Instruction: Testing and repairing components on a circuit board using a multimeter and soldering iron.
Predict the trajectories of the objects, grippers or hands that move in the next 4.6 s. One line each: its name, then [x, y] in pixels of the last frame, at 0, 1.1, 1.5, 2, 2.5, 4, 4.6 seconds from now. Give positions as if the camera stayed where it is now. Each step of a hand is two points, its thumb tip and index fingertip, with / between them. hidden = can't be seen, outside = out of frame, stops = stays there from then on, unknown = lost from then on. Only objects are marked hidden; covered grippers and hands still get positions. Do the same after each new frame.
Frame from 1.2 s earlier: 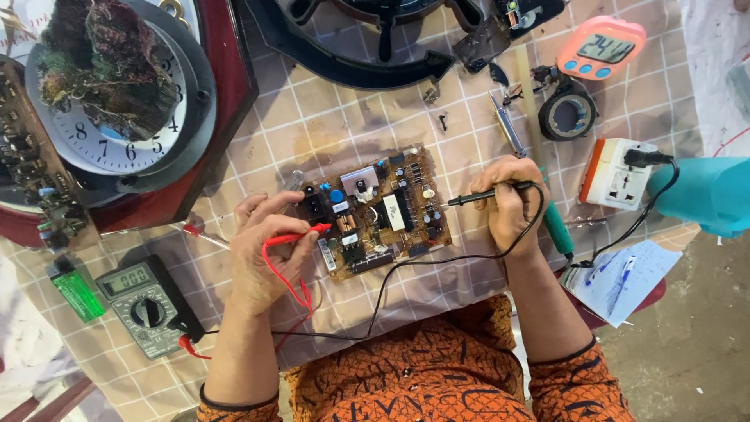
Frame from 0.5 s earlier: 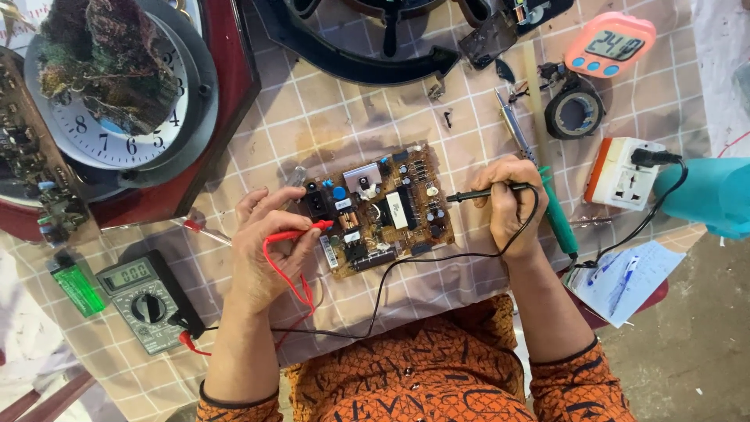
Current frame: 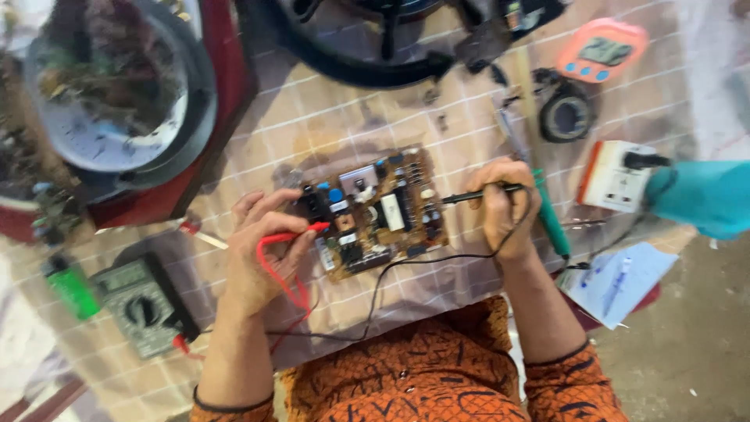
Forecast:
red multimeter probe: [305, 232] [304, 258] [309, 248] stops
left hand: [314, 230]/[304, 229] [316, 258]/[306, 261] [317, 250]/[307, 256] [318, 250]/[307, 255] [318, 249]/[308, 254] [320, 250]/[310, 256] [313, 248]/[307, 255]

